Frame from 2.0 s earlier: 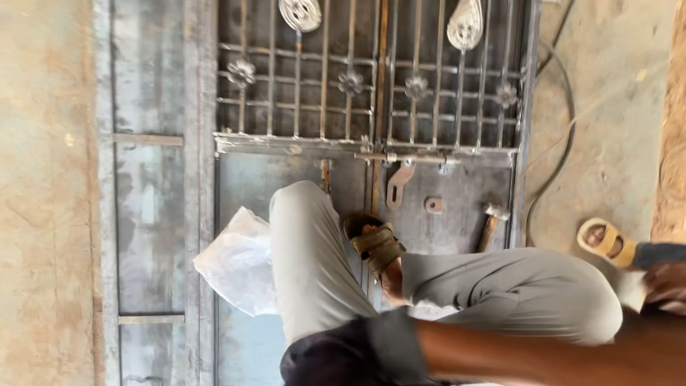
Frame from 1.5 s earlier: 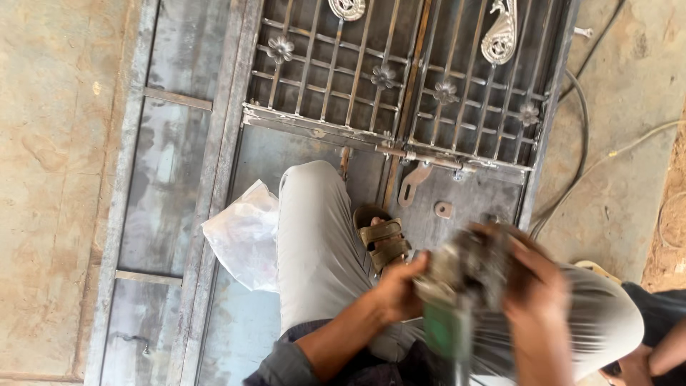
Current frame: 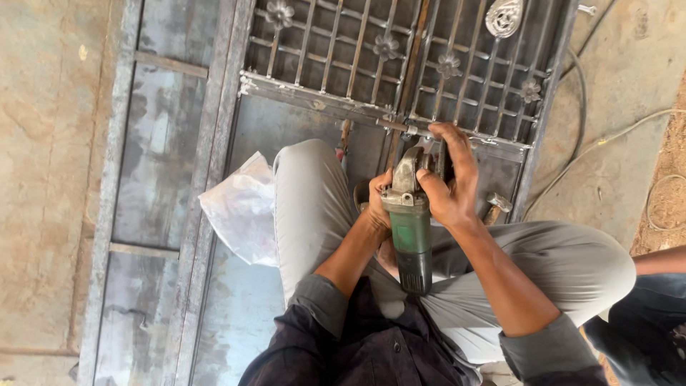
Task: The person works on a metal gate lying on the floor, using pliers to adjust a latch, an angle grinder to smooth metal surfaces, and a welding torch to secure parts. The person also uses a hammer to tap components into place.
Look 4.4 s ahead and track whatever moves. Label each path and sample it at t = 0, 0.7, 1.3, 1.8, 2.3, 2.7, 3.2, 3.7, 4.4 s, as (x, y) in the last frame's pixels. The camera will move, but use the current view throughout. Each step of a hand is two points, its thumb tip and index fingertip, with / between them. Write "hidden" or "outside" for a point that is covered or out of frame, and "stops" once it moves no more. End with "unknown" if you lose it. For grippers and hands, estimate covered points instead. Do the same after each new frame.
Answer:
green angle grinder: (409, 225) (391, 248) (395, 255) (394, 264) (349, 274) (326, 259) (327, 271) (343, 270) (350, 287)
dark grey grinding disc: (443, 163) (410, 190) (421, 197) (422, 208) (497, 264) (461, 265) (423, 266) (423, 266) hidden
reddish-brown sanding disc: hidden hidden hidden hidden hidden outside outside (481, 349) (359, 233)
round grinder lock nut: hidden (413, 191) (427, 196) hidden hidden hidden hidden hidden hidden
left hand: (393, 160)/(427, 164) (388, 188)/(425, 198) (381, 189)/(422, 198) (381, 197)/(424, 207) (366, 212)/(371, 223) (332, 217)/(340, 219) (339, 222)/(348, 230) (350, 217)/(366, 230) (344, 218)/(385, 228)
right hand: (429, 174)/(436, 129) (422, 209)/(418, 194) (424, 207)/(433, 189) (452, 193)/(451, 192) (504, 287)/(504, 294) (515, 371)/(500, 369) outside (547, 373)/(534, 363) (381, 264)/(388, 242)

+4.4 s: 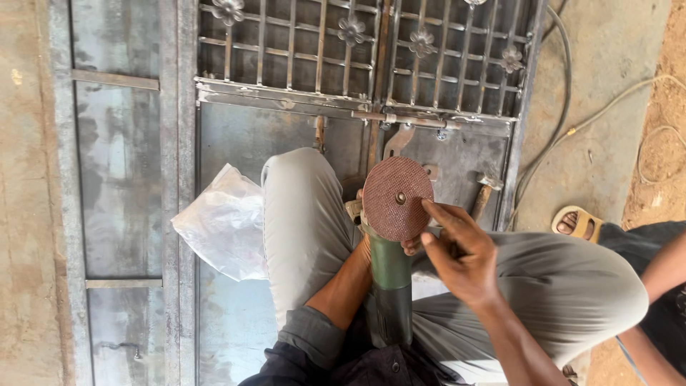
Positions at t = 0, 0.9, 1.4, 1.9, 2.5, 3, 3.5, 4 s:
green angle grinder: (390, 266) (389, 264) (392, 266) (393, 270) (391, 271) (404, 272) (402, 287) (396, 287)
reddish-brown sanding disc: (398, 198) (404, 198) (404, 198) (407, 202) (414, 205) (452, 214) (469, 241) (453, 236)
round grinder lock nut: hidden (466, 177) (407, 200) (412, 205) (420, 207) hidden hidden hidden
left hand: (370, 186)/(423, 190) (376, 184)/(422, 210) (381, 194)/(421, 228) (388, 200)/(419, 225) (387, 195)/(431, 211) (396, 199)/(430, 212) (403, 237)/(428, 216) (389, 238)/(418, 228)
right hand: (427, 233)/(431, 205) (455, 196)/(465, 180) (411, 207)/(414, 191) (411, 222)/(411, 197) (447, 217)/(464, 225) (447, 229)/(463, 194) (478, 277)/(474, 195) (449, 293)/(458, 196)

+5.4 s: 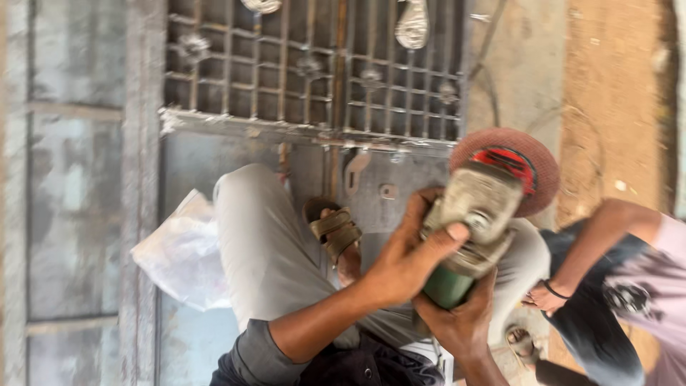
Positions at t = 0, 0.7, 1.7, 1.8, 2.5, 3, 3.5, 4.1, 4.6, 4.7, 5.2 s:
green angle grinder: (461, 252) (378, 308) (373, 311) (375, 311) (580, 286) (491, 155) (433, 189) (422, 217) (418, 238) (419, 247) (419, 261)
reddish-brown sanding disc: (506, 169) (416, 254) (415, 282) (416, 276) hidden hidden (454, 152) (432, 177) (428, 197) (427, 204) (409, 223)
round grinder lock nut: hidden hidden hidden hidden hidden hidden (453, 152) (431, 177) (427, 197) (426, 204) (407, 223)
red-handled pliers: (284, 165) (284, 165) (284, 165) (284, 165) (284, 165) (284, 165) (284, 165) (283, 185) (312, 182) (348, 186) (381, 216)
small silver metal piece: hidden hidden hidden hidden hidden hidden hidden (272, 171) (294, 169) (332, 175) (373, 211)
left hand: (446, 233)/(440, 197) (355, 266)/(384, 249) (355, 280)/(381, 259) (357, 275)/(384, 258) (603, 342)/(613, 232) (462, 219)/(461, 164) (414, 237)/(409, 215) (283, 213)/(263, 213) (308, 215)/(302, 212) (341, 224)/(336, 223) (377, 247)/(368, 250)
right hand: (410, 292)/(458, 254) (428, 307)/(418, 216) (413, 326)/(418, 237) (413, 315)/(419, 232) (519, 244)/(524, 214) (504, 146)/(488, 143) (441, 180)/(423, 180) (423, 210)/(418, 207) (419, 228)/(417, 228) (419, 236)/(421, 235) (412, 252)/(418, 247)

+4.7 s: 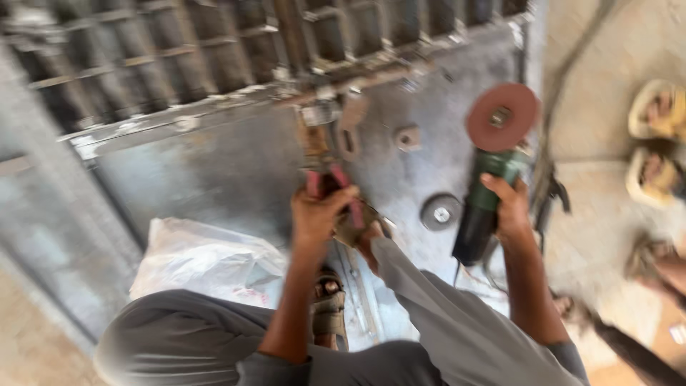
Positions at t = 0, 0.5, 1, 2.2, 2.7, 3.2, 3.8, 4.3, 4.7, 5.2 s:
green angle grinder: (488, 193) (488, 214) (489, 218) (464, 230) (456, 235) (468, 237) (449, 235) stops
reddish-brown sanding disc: (502, 117) (469, 153) (468, 156) (449, 172) (446, 175) (467, 180) (442, 178) (438, 178) stops
round grinder lock nut: (499, 117) (466, 154) (465, 157) (446, 172) (443, 174) (464, 179) (438, 177) (435, 178) stops
red-handled pliers: (319, 161) (408, 172) (420, 178) (423, 175) stops
small silver metal piece: (319, 113) (409, 142) (417, 148) (420, 155) stops
left hand: (350, 190)/(344, 188) (421, 195)/(409, 198) (434, 206)/(423, 203) (420, 194)/(403, 207) (414, 188)/(402, 210) (413, 191)/(400, 213) (410, 188)/(395, 207) stops
right hand: (485, 178)/(490, 169) (475, 205)/(486, 189) (475, 207)/(490, 193) (453, 220)/(465, 217) (447, 223)/(455, 219) (462, 227)/(469, 224) (441, 225)/(452, 221) (436, 223)/(447, 223) (434, 222)/(447, 225) (433, 219)/(451, 223)

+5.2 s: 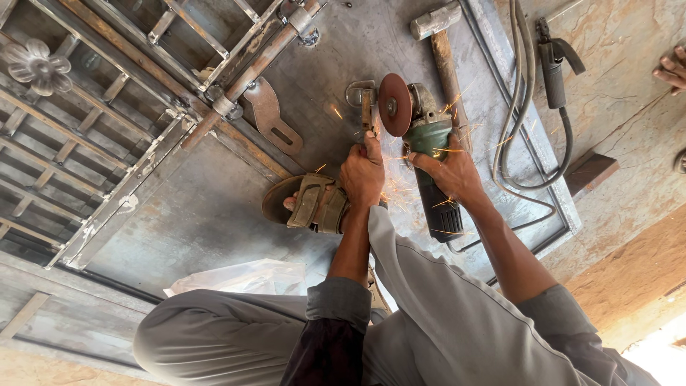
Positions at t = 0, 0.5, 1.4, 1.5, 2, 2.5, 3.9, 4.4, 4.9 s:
green angle grinder: (434, 163) (438, 163) (432, 162) (432, 162) (429, 154) (436, 161) (426, 148) (426, 146) (429, 143)
reddish-brown sanding disc: (394, 105) (400, 105) (392, 107) (391, 105) (392, 95) (401, 99) (383, 93) (383, 90) (384, 87)
round grinder lock nut: (391, 106) (396, 107) (388, 108) (388, 106) (389, 97) (398, 102) (380, 94) (379, 91) (381, 89)
right hand: (409, 157)/(438, 146) (416, 159)/(438, 144) (409, 158)/(436, 148) (407, 156)/(437, 147) (403, 148)/(434, 134) (416, 156)/(436, 139) (401, 146)/(433, 128) stops

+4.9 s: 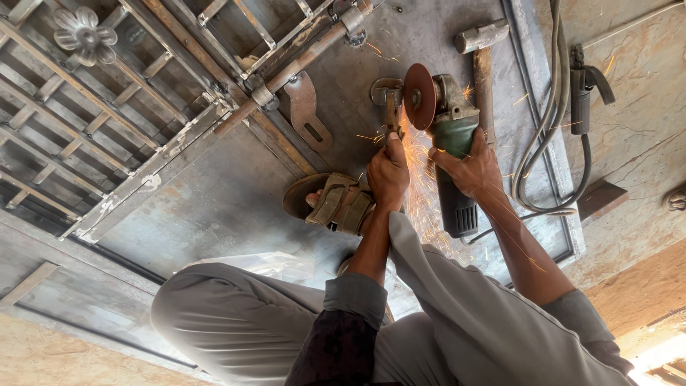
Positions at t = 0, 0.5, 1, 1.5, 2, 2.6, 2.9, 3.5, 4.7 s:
green angle grinder: (456, 157) (457, 159) (454, 154) (455, 156) (453, 150) (453, 152) (452, 148) (454, 152) (464, 144)
small silver metal piece: (390, 93) (391, 93) (390, 92) (387, 93) (386, 91) (385, 94) (384, 93) (383, 94) (375, 90)
left hand: (394, 134)/(401, 155) (394, 134)/(399, 155) (394, 133)/(400, 154) (393, 132)/(401, 154) (391, 131)/(401, 154) (389, 131)/(400, 158) (387, 130)/(398, 156) (386, 130)/(397, 157) (371, 127)/(402, 143)
right hand: (432, 154)/(464, 140) (432, 154)/(460, 137) (431, 151)/(461, 135) (432, 153)/(463, 142) (429, 147)/(459, 134) (428, 149)/(459, 133) (428, 144)/(458, 131) (429, 150)/(457, 136) (442, 145)/(466, 123)

